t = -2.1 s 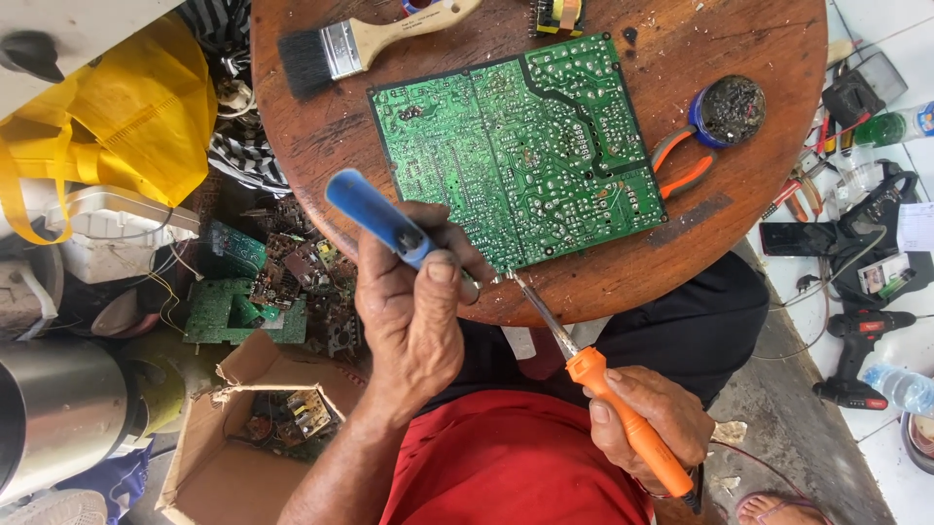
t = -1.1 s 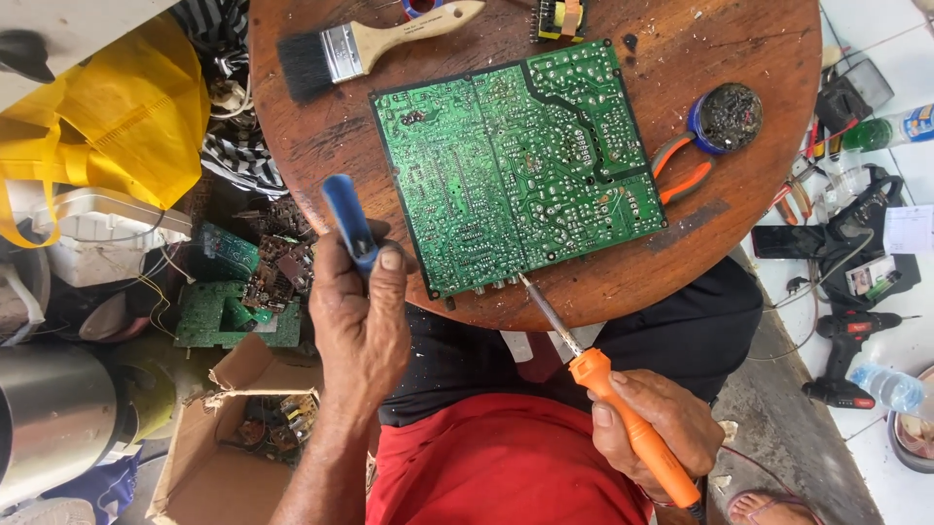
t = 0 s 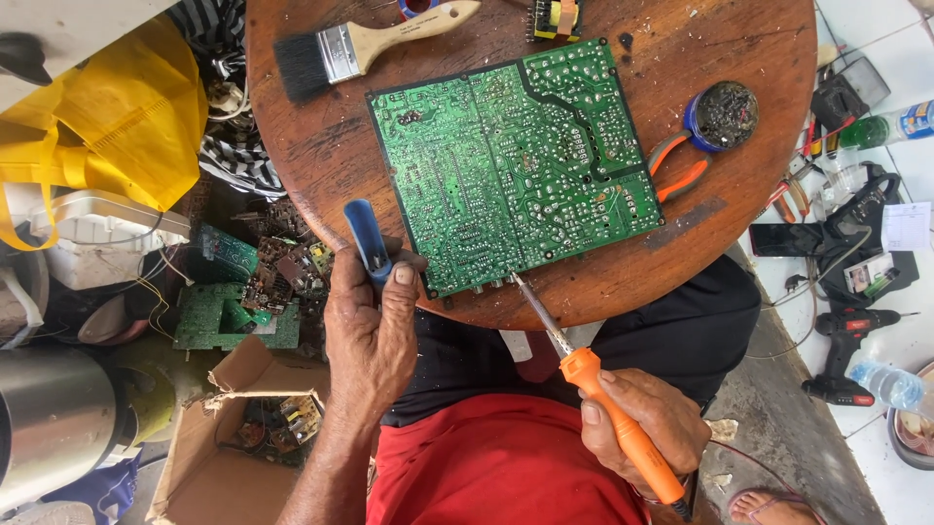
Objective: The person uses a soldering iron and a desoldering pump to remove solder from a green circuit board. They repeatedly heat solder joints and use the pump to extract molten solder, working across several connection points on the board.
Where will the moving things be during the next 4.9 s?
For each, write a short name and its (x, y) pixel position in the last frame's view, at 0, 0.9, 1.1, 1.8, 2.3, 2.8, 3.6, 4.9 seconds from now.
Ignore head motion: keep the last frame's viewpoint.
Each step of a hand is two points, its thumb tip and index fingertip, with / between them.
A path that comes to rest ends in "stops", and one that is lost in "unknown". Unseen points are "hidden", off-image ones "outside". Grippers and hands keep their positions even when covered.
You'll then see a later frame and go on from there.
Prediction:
orange soldering iron: (588, 378) (588, 378) (589, 378) (591, 378) (622, 391) (614, 392) (622, 392) (695, 344)
blue and grey desoldering pump: (379, 268) (442, 230) (478, 217) (500, 226) (282, 319) (289, 311) (400, 325) (371, 312)
large green circuit board: (515, 165) (515, 165) (515, 165) (515, 165) (515, 165) (515, 165) (515, 165) (573, 192)
left hand: (401, 270)/(399, 253) (473, 247)/(470, 201) (504, 228)/(502, 190) (523, 237)/(525, 209) (166, 380)/(329, 319) (281, 322)/(294, 265) (440, 315)/(432, 280) (431, 284)/(434, 255)
right hand: (593, 399)/(605, 378) (589, 403)/(604, 380) (594, 402)/(609, 382) (593, 402)/(606, 382) (628, 419)/(646, 397) (619, 418)/(635, 395) (623, 429)/(640, 403) (613, 376)/(686, 401)

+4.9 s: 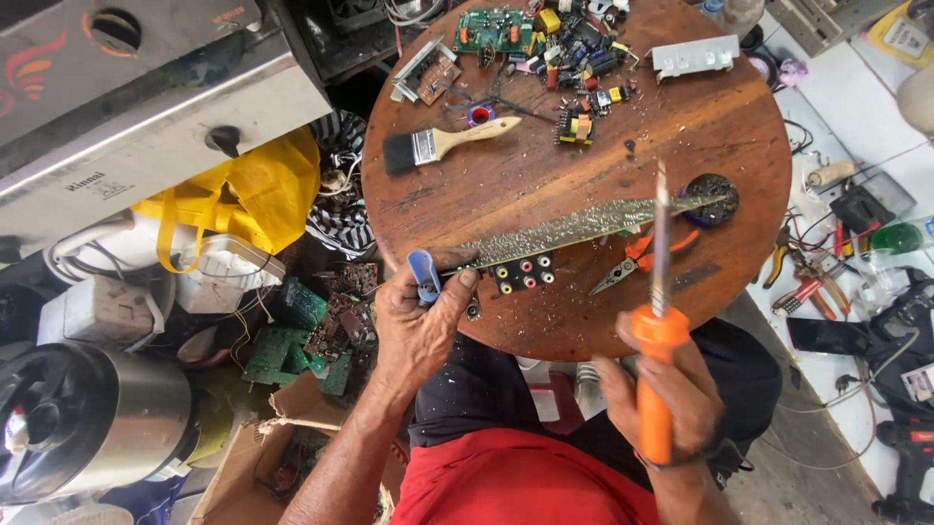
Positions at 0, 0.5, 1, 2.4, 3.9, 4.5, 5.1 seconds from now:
orange soldering iron: (658, 332) (557, 258) (566, 265) (609, 225) (615, 194) (613, 199) (601, 226)
blue and grey desoldering pump: (428, 289) (446, 292) (456, 297) (389, 281) (484, 270) (482, 270) (476, 292)
large green circuit board: (576, 230) (584, 228) (579, 233) (556, 231) (554, 212) (552, 213) (555, 222)
left hand: (469, 272)/(474, 258) (484, 277)/(477, 263) (493, 281)/(481, 284) (424, 269)/(413, 243) (498, 227)/(520, 274) (502, 234)/(521, 271) (495, 269)/(472, 279)
right hand: (601, 364)/(649, 371) (498, 291)/(532, 276) (512, 296)/(546, 281) (585, 253)/(590, 239) (580, 222)/(591, 198) (578, 227)/(588, 206) (571, 252)/(578, 237)

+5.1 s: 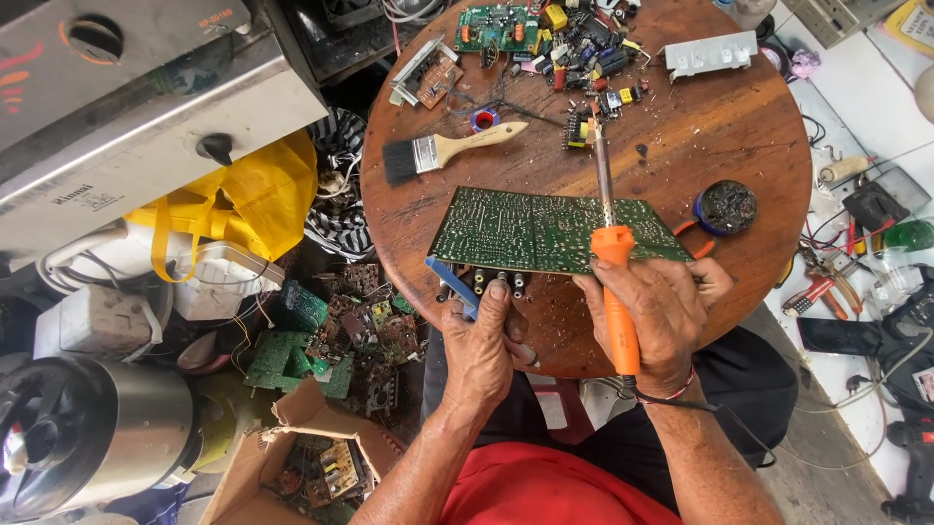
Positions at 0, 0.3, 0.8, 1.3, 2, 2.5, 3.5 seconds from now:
orange soldering iron: (613, 249) (610, 278) (602, 302) (605, 298) (933, 358) (802, 158) (737, 62)
blue and grey desoldering pump: (479, 308) (482, 324) (483, 340) (479, 337) (475, 347) (467, 381) (455, 393)
left hand: (499, 285)/(474, 293) (504, 301)/(497, 329) (500, 319)/(490, 309) (501, 311)/(483, 312) (491, 320)/(477, 321) (479, 355)/(480, 345) (473, 374)/(477, 351)
right hand: (581, 277)/(589, 262) (583, 300)/(592, 290) (574, 319)/(585, 315) (562, 320)/(584, 310) outside (881, 169)/(856, 173) (799, 99)/(784, 97)

